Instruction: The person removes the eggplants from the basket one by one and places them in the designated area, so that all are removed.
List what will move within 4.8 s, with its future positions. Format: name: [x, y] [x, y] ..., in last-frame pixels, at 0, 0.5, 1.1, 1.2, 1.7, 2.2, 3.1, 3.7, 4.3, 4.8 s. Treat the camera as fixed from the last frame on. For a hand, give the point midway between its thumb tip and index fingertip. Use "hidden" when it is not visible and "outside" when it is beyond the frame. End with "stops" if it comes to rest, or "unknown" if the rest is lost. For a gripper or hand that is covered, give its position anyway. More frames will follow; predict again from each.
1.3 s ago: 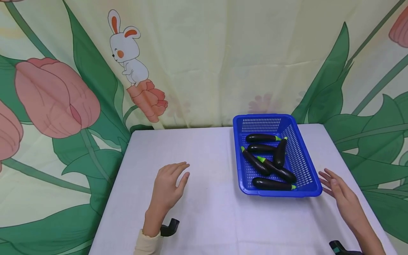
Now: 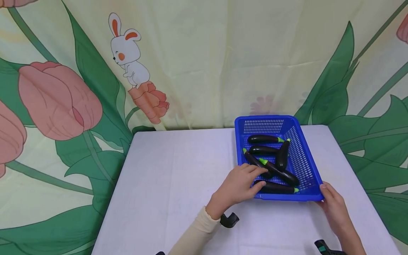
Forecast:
dark purple eggplant: [276, 188] [276, 188] [277, 188] [278, 188] [277, 188] [276, 188] [277, 186] [280, 171] [272, 153] [250, 140]
left hand: [269, 178] [279, 182] [277, 186] [277, 186] [274, 188] [272, 188] [271, 185] [274, 176] [266, 161] [248, 150]

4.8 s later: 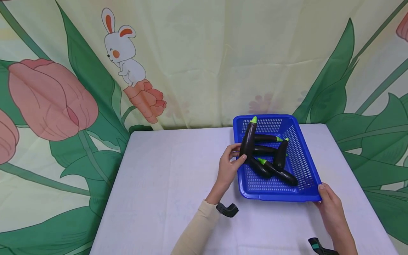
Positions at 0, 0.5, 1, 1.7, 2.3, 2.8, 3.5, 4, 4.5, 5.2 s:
dark purple eggplant: [248, 140] [228, 140] [211, 140] [196, 147] [191, 151] [191, 152] stops
left hand: [246, 150] [228, 147] [213, 149] [198, 154] [194, 157] [194, 159] [194, 160] [194, 157] [200, 154] [224, 155]

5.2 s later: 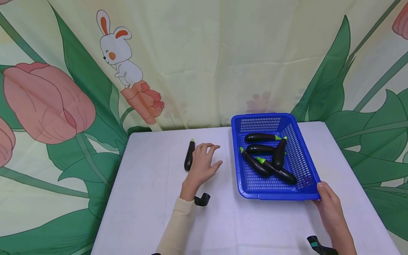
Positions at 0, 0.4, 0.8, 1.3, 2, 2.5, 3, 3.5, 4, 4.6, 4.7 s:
left hand: [222, 155] [235, 155] [247, 157] [257, 162] [261, 163] [260, 162] [261, 163] [262, 162] [263, 161] stops

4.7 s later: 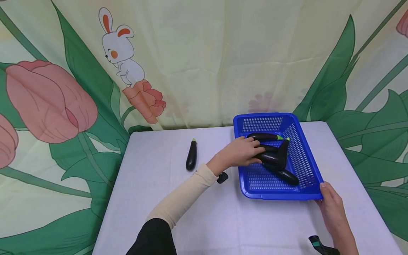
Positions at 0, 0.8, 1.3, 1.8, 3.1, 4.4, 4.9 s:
dark purple eggplant: [263, 157] [244, 143] [226, 137] [211, 137] [182, 148] [184, 153] [184, 153]
left hand: [265, 158] [244, 144] [226, 140] [212, 138] [183, 147] [185, 154] [185, 154]

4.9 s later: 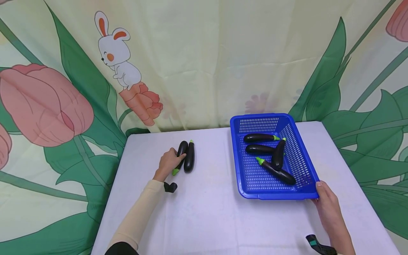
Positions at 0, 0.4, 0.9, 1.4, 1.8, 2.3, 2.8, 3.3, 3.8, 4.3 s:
left hand: [182, 156] [182, 155] [182, 151] [194, 147] [210, 146] [227, 148] [248, 157] [263, 166] [273, 171] [286, 179]

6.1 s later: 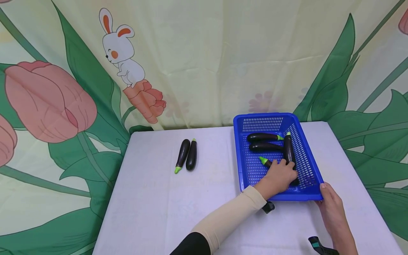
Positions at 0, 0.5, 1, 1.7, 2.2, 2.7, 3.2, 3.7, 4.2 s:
dark purple eggplant: [279, 172] [280, 173] [280, 173] [279, 174] [279, 174] [282, 171] [283, 164] [277, 157] [262, 150]
left hand: [295, 180] [295, 178] [295, 178] [295, 179] [294, 179] [296, 173] [295, 164] [286, 156] [269, 148]

